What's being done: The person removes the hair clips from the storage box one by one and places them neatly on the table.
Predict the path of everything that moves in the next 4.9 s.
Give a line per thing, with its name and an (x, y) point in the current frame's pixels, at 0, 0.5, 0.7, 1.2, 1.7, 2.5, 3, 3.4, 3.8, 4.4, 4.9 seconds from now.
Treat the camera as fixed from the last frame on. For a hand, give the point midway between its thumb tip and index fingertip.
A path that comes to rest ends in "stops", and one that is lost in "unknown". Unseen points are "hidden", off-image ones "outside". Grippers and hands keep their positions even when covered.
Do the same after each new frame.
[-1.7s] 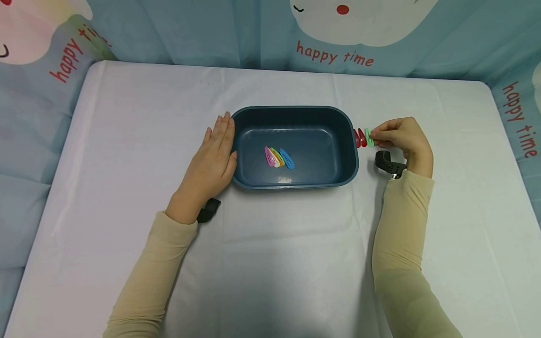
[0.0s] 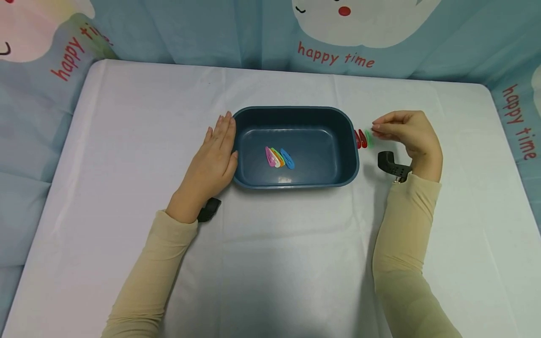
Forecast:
blue hair clip: (288, 158) (288, 158) (288, 158) (288, 158) (288, 158) (287, 159) (287, 159) (292, 157) (296, 153) (299, 150) (298, 144)
right hand: (372, 123) (362, 120) (351, 122) (319, 130) (297, 135) (283, 154) (282, 158) (285, 155) (289, 150) (293, 147) (295, 140)

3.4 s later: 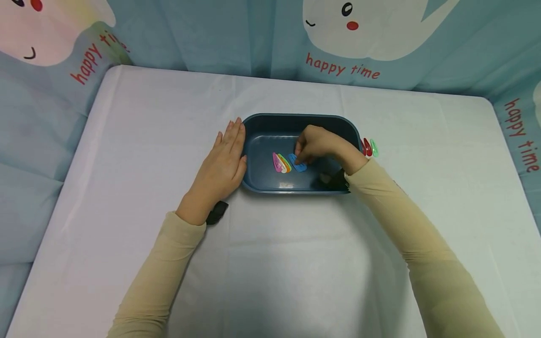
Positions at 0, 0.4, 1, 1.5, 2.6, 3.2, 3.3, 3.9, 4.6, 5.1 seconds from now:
blue hair clip: (299, 162) (303, 159) (306, 156) (306, 151) (327, 144) (335, 144) (336, 143) (347, 140) (359, 139) (362, 139)
right hand: (292, 160) (296, 156) (300, 153) (303, 147) (325, 141) (332, 143) (333, 143) (346, 138) (358, 136) (360, 136)

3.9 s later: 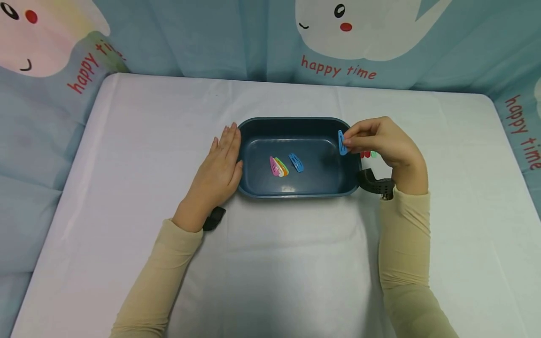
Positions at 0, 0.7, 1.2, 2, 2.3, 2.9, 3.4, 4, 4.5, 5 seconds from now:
blue hair clip: (342, 143) (354, 141) (358, 141) (359, 141) (361, 141) (377, 138) (381, 141) (380, 147) stops
right hand: (341, 141) (354, 138) (356, 138) (358, 139) (361, 139) (376, 136) (381, 139) (379, 144) stops

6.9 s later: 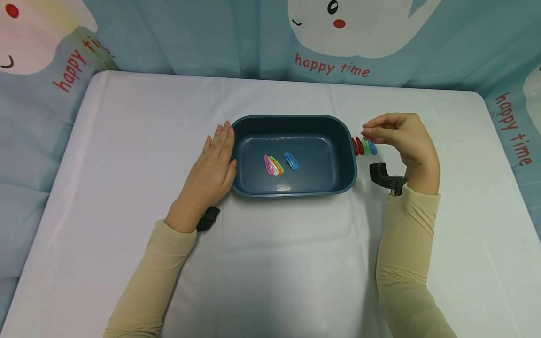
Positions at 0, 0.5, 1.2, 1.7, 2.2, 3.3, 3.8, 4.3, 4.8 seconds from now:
right hand: (362, 127) (356, 129) (338, 132) (321, 138) (295, 141) (288, 158) (289, 158) (289, 154) (289, 150)

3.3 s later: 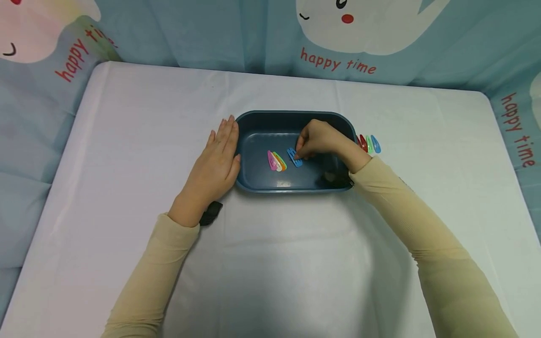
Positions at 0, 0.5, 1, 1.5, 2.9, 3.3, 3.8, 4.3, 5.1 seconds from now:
blue hair clip: (296, 157) (298, 158) (298, 153) (298, 150) (307, 140) (320, 137) (338, 130) (355, 127) (370, 127)
right hand: (292, 155) (293, 155) (293, 151) (293, 147) (305, 139) (319, 136) (337, 129) (356, 126) (371, 126)

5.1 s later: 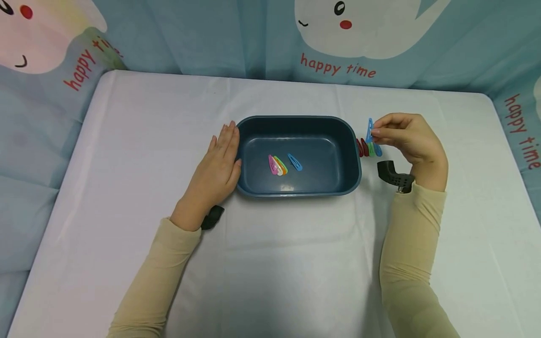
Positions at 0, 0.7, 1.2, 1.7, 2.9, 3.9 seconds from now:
blue hair clip: (369, 131) (376, 132) (380, 136) (380, 139) (383, 144) hidden
right hand: (371, 129) (377, 130) (381, 133) (380, 136) (382, 140) unknown

